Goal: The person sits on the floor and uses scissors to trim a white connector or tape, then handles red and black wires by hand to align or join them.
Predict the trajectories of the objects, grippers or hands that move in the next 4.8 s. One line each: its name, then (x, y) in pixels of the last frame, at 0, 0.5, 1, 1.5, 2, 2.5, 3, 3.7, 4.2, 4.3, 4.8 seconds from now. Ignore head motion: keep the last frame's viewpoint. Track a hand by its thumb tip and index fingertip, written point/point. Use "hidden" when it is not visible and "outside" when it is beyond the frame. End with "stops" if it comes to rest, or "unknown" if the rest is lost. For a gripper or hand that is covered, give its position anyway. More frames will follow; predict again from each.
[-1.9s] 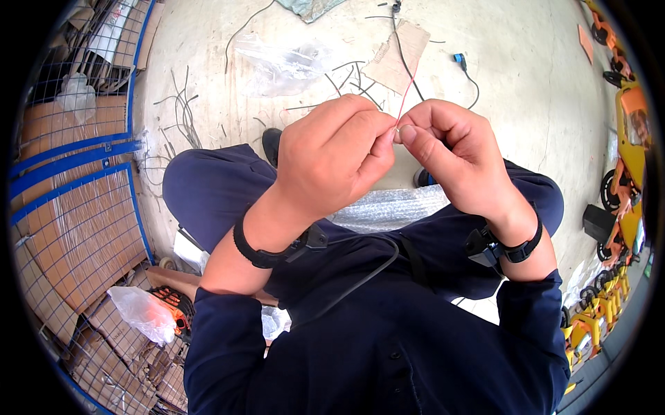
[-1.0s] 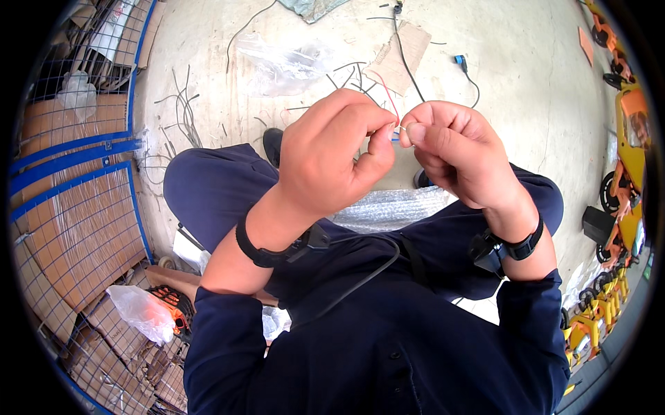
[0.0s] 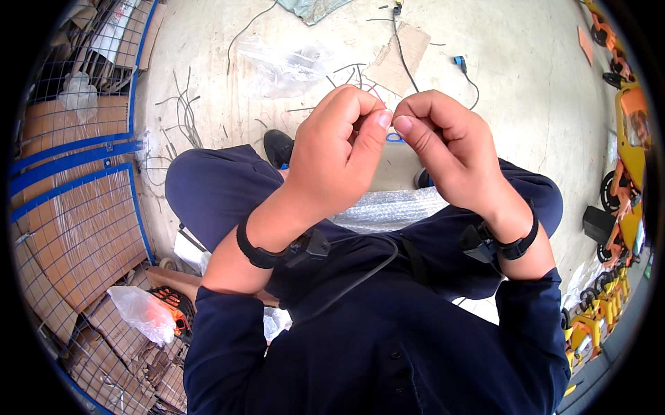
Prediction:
thin red wire: (388, 112) (393, 123) (397, 130) (391, 114) (396, 116) (393, 142) (399, 163) (395, 119) (393, 136) (394, 148) (402, 158)
left hand: (384, 118)/(379, 123) (383, 116)/(392, 132) (380, 119)/(395, 141) (382, 117)/(381, 124) (389, 125)/(380, 122) (385, 145)/(377, 154) (381, 149)/(386, 169) (384, 133)/(383, 142) (387, 142)/(373, 146) (388, 152)/(372, 156) (379, 144)/(387, 169)
right hand: (402, 126)/(401, 122) (410, 127)/(395, 134) (422, 128)/(409, 142) (404, 125)/(408, 115) (403, 131)/(406, 126) (404, 152)/(397, 151) (419, 154)/(408, 164) (403, 146)/(403, 136) (407, 151)/(403, 146) (404, 158)/(400, 156) (424, 154)/(408, 158)

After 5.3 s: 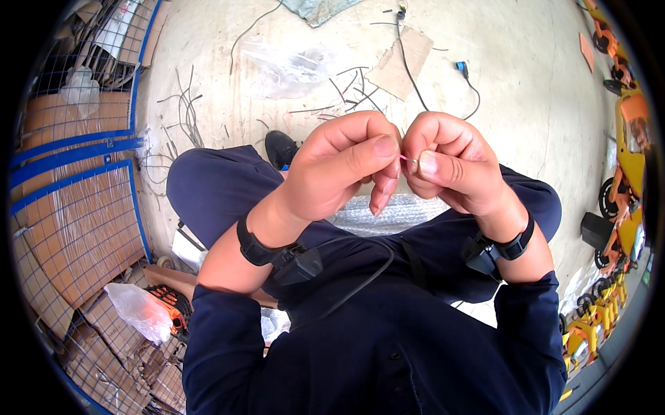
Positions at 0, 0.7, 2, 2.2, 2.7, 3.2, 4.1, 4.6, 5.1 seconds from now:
thin red wire: (405, 159) (416, 147) (395, 144) (399, 145) (407, 136) (390, 163) (386, 144) (404, 130) (405, 145)
left hand: (382, 142)/(387, 169) (400, 147)/(386, 155) (376, 122)/(383, 156) (384, 137)/(388, 152) (396, 143)/(399, 122) (389, 132)/(390, 141) (386, 129)/(391, 96) (390, 135)/(392, 128) (390, 145)/(393, 134)
right hand: (427, 157)/(415, 162) (415, 154)/(414, 148) (426, 133)/(412, 137) (414, 146)/(409, 144) (417, 149)/(415, 139) (414, 153)/(415, 148) (428, 139)/(429, 135) (419, 136)/(414, 125) (416, 157)/(408, 156)

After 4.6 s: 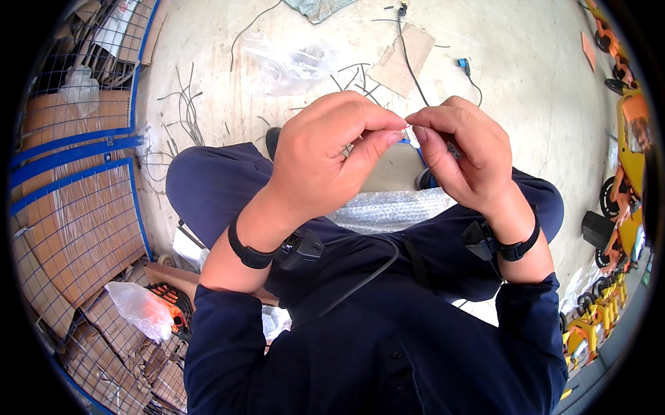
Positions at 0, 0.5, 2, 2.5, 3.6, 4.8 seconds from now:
thin red wire: (407, 127) (408, 142) (411, 122) (406, 132) (402, 139) (404, 150)
right hand: (422, 133)/(418, 122) (419, 154)/(411, 153) (422, 140)/(416, 129) (416, 145)/(413, 133) (420, 136)/(407, 150) (411, 160)/(402, 161)

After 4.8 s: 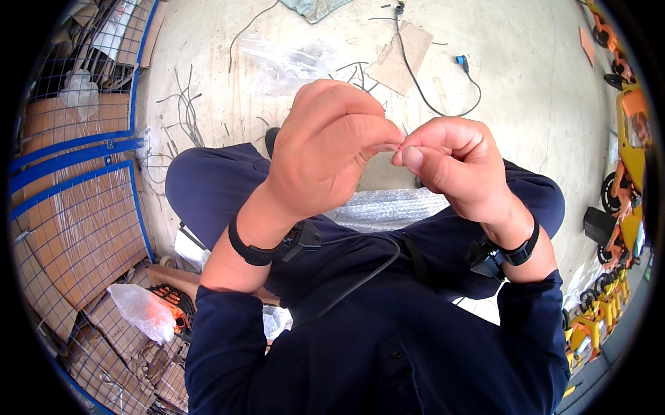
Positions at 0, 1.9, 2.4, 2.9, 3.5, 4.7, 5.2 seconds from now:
thin red wire: (400, 146) (406, 146) (404, 143) (396, 144) (403, 143) (405, 108) (405, 104)
left hand: (390, 141)/(393, 132) (393, 142)/(402, 136) (393, 137)/(397, 127) (389, 143)/(382, 127) (392, 138)/(383, 123) (397, 138)/(399, 124) (401, 139)/(400, 118)
right hand: (408, 156)/(399, 157) (412, 155)/(397, 158) (411, 154)/(400, 152) (406, 162)/(390, 157) (417, 151)/(409, 148) (412, 138)/(401, 147) (415, 130)/(405, 141)

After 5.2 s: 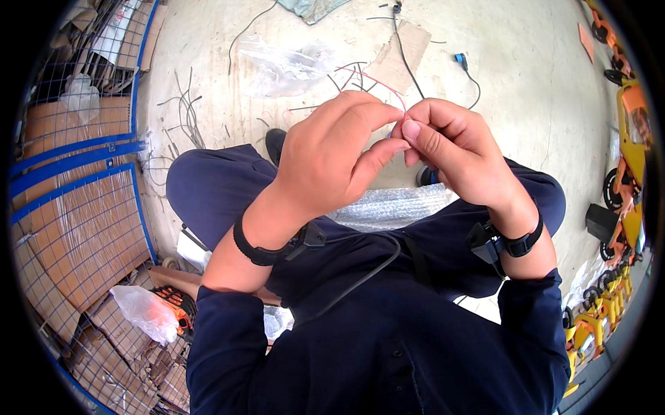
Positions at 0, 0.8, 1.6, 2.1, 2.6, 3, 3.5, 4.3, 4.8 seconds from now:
thin red wire: (400, 102) (397, 121) (394, 133) (401, 120) (401, 119) (400, 147) (404, 143) (396, 137) (397, 152)
left hand: (396, 137)/(394, 116) (379, 133)/(391, 118) (378, 133)/(380, 128) (382, 132)/(390, 120) (388, 137)/(388, 124) (387, 144)/(383, 147) (378, 131)/(393, 143) (389, 144)/(383, 147) (374, 142)/(381, 156)
right hand: (410, 128)/(401, 139) (405, 139)/(398, 143) (407, 154)/(390, 150) (411, 147)/(404, 148) (408, 142)/(405, 138) (413, 160)/(400, 166) (424, 160)/(410, 167) (409, 164)/(401, 168) (414, 166)/(398, 171)

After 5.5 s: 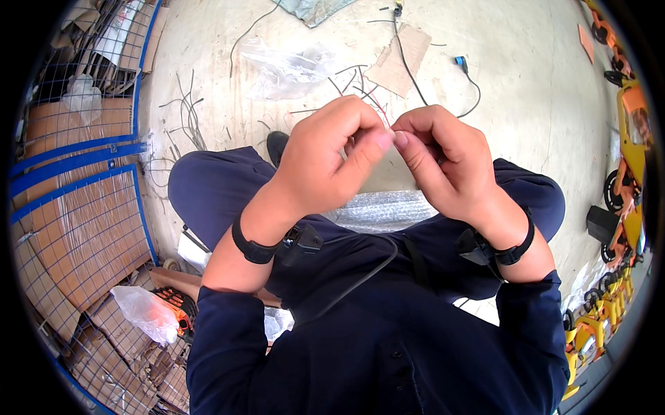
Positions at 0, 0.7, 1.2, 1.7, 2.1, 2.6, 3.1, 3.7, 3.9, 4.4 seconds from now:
thin red wire: (389, 124) (396, 174) (407, 163) (395, 132) (393, 142) (398, 187) (393, 152) (392, 124) (398, 117) (402, 130)
left hand: (387, 138)/(374, 138) (381, 164)/(377, 186) (358, 153)/(360, 184) (390, 144)/(385, 131) (384, 157)/(370, 165) (383, 174)/(379, 201) (378, 150)/(368, 170) (368, 116)/(374, 133) (380, 128)/(381, 100) (390, 142)/(386, 127)
right hand: (401, 142)/(405, 136) (411, 169)/(397, 177) (437, 160)/(418, 178) (406, 145)/(399, 142) (409, 164)/(403, 159) (425, 180)/(410, 191) (394, 166)/(396, 145) (404, 133)/(396, 138) (405, 127)/(400, 139) (424, 118)/(414, 136)

